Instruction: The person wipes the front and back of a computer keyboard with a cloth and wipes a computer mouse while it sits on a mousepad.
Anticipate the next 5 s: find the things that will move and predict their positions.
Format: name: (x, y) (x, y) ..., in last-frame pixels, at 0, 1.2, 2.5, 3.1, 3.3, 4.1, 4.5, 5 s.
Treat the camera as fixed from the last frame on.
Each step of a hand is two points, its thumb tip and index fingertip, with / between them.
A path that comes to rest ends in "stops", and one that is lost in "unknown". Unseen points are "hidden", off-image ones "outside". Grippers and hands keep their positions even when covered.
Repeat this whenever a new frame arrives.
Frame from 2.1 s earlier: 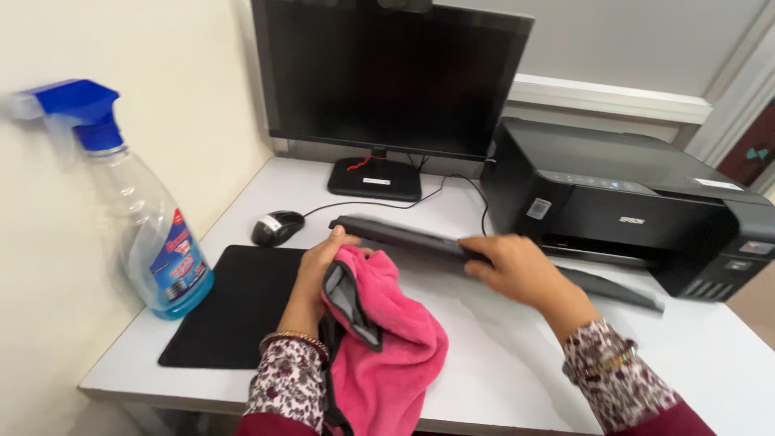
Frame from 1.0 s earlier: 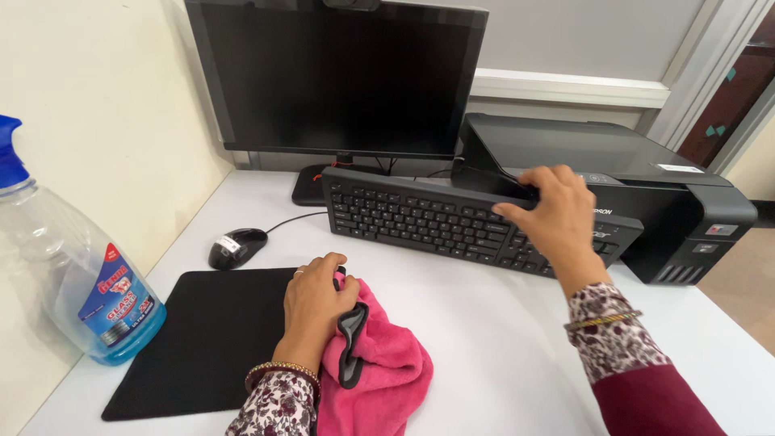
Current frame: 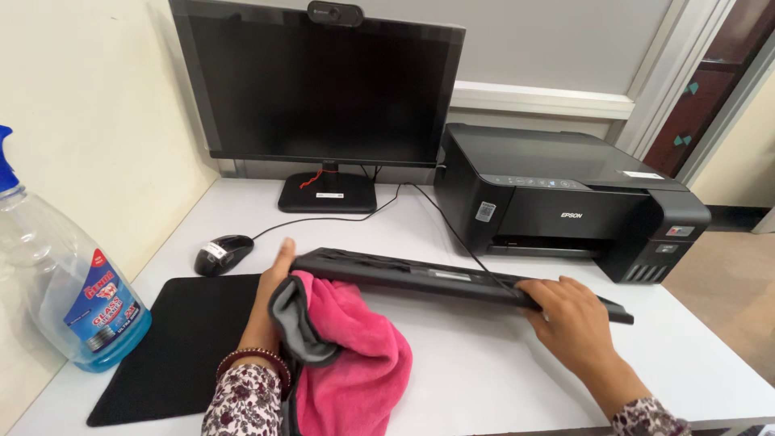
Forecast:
black Acer keyboard: (458, 282) (446, 279) (452, 248) (449, 254) (445, 258) (439, 258) stops
pink and grey cloth: (345, 351) (346, 360) (333, 328) (325, 333) (335, 349) (442, 323) (568, 305) (368, 361)
left hand: (288, 246)/(310, 263) (305, 263)/(298, 261) (317, 224)/(315, 219) (303, 214)/(329, 221) (307, 221)/(321, 232) (306, 238)/(320, 235) (299, 237)/(316, 236) (298, 233)/(315, 238)
right hand: (523, 311)/(524, 286) (592, 292)/(589, 289) (429, 321)/(453, 259) (333, 396)/(329, 332) (491, 299)/(515, 257) (451, 360)/(466, 297) (543, 330)/(576, 270) (393, 382)/(404, 306)

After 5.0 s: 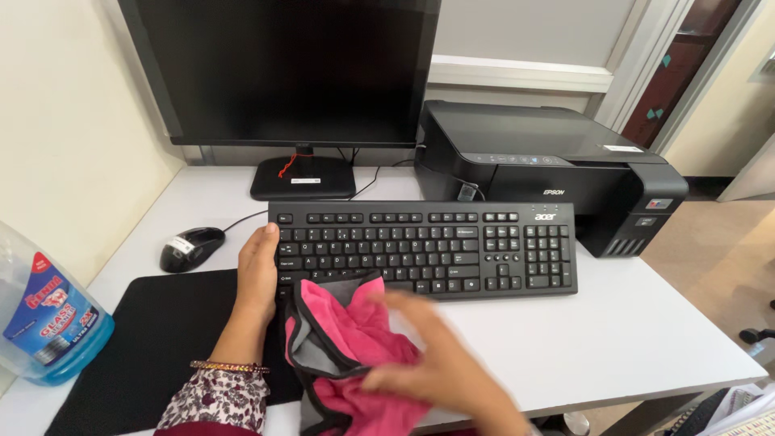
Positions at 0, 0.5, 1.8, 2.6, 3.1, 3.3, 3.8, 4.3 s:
black Acer keyboard: (421, 248) (435, 260) (408, 275) (419, 278) (422, 280) (421, 278) (415, 277) (409, 271)
pink and grey cloth: (351, 357) (366, 365) stops
left hand: (270, 226)/(290, 231) (235, 225)/(270, 235) (263, 258)/(277, 234) (265, 261)/(276, 236) (266, 261)/(275, 240) (264, 262)/(279, 239) (263, 262)/(275, 237) (260, 262)/(254, 237)
right hand: (375, 383)/(385, 302) (627, 241)/(571, 259) (427, 254)/(440, 223) (345, 256)/(373, 214) (265, 257)/(291, 212) (263, 259)/(286, 211) (395, 250)/(414, 229) (504, 333)/(499, 259)

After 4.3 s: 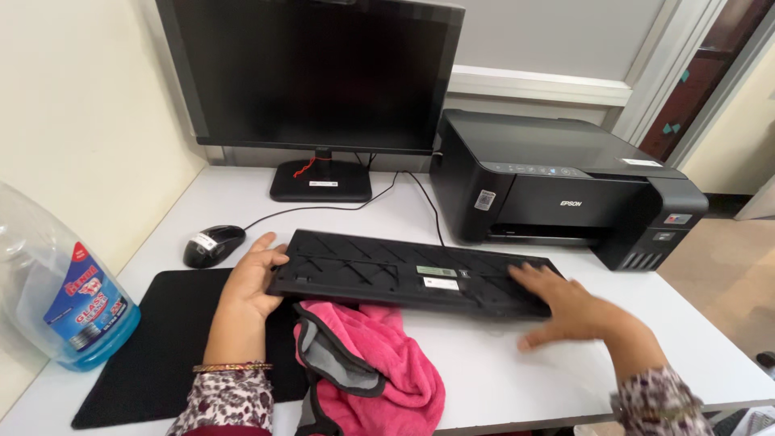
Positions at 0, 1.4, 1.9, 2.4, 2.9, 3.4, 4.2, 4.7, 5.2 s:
black Acer keyboard: (424, 274) (426, 269) (422, 269) (409, 270) (411, 268) (410, 269) (416, 223) (424, 237) (425, 237)
left hand: (281, 260)/(275, 236) (470, 233)/(442, 227) (489, 235)/(458, 242) (521, 247)/(484, 245) (456, 225)/(418, 209) (420, 237)/(391, 226) (240, 178)/(279, 189) (272, 189)/(287, 200) (294, 204)/(293, 207)
right hand: (519, 337)/(514, 265) (541, 295)/(557, 271) (534, 301)/(556, 280) (525, 311)/(546, 289) (524, 307)/(547, 287) (523, 306)/(546, 285) (525, 225)/(545, 213) (535, 209)/(553, 200) (555, 212)/(568, 204)

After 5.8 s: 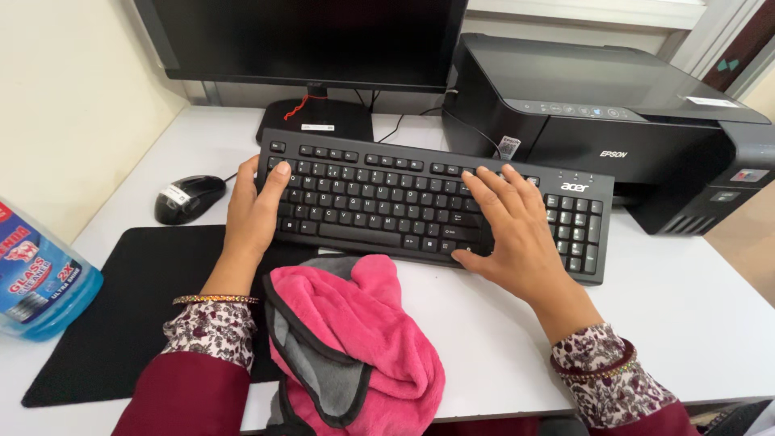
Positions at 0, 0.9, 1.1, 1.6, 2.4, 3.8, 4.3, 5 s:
black Acer keyboard: (430, 205) (431, 203) (429, 200) (443, 198) (440, 200) (402, 191) (401, 192) (363, 222)
left hand: (283, 166)/(274, 156) (287, 161)/(267, 154) (301, 171)/(264, 150) (312, 172)/(246, 120) (430, 238)/(480, 135) (403, 214)/(442, 164) (384, 211)/(333, 159) (333, 201)/(356, 189)
right hand: (457, 256)/(467, 175) (459, 223)/(485, 148) (505, 213)/(557, 147) (626, 178)/(594, 184) (637, 177)/(612, 170) (599, 190)/(572, 181) (598, 194)/(567, 191) (517, 290)/(519, 270)

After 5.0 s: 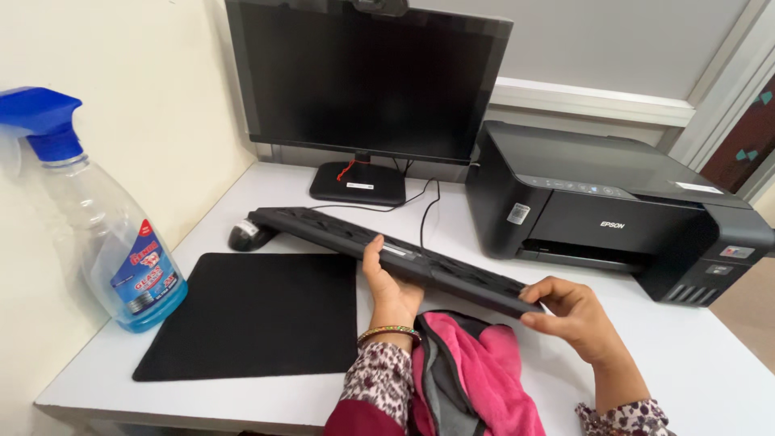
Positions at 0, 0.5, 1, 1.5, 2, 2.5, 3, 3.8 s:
black Acer keyboard: (400, 258) (402, 247) (387, 241) (373, 235) (373, 240) (410, 210) (422, 226) (415, 217)
left hand: (377, 240)/(393, 232) (357, 236)/(387, 229) (371, 242)/(390, 232) (369, 243)/(385, 236) (355, 233)/(386, 222) (358, 230)/(368, 229) (405, 248)/(393, 236) (422, 260)/(386, 236)
right hand: (527, 322)/(529, 305) (475, 237)/(486, 192) (416, 197)/(421, 211) (425, 199)/(409, 185) (414, 261)/(412, 216) (461, 221)/(466, 204) (478, 217)/(476, 204) (474, 217)/(471, 195)

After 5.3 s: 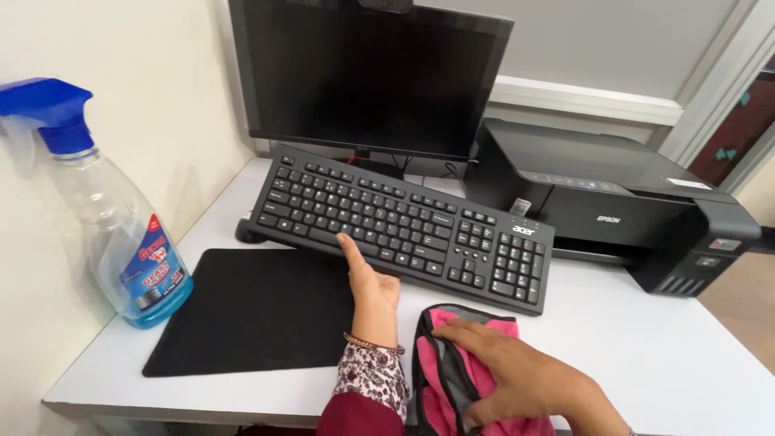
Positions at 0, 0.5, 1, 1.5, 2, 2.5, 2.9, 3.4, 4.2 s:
black Acer keyboard: (400, 228) (405, 234) (407, 255) (403, 272) (418, 272) stops
pink and grey cloth: (472, 369) (507, 259) (491, 277) (484, 288) (485, 276) (479, 259) (458, 286) (487, 289) (363, 256)
left hand: (340, 237)/(364, 226) (342, 243)/(363, 237) (365, 252)/(339, 256) (444, 278)/(368, 249) (476, 305)/(441, 267) (492, 278)/(481, 269) (425, 244)/(464, 238) (472, 241)/(464, 228) (436, 250)/(407, 202)
right hand: (474, 423)/(436, 327) (518, 256)/(538, 206) (499, 271)/(529, 233) (504, 263)/(510, 237) (557, 240)/(532, 224) (555, 237)/(516, 224) (497, 271)/(479, 256) (541, 245)/(525, 236) (504, 258)/(511, 239)

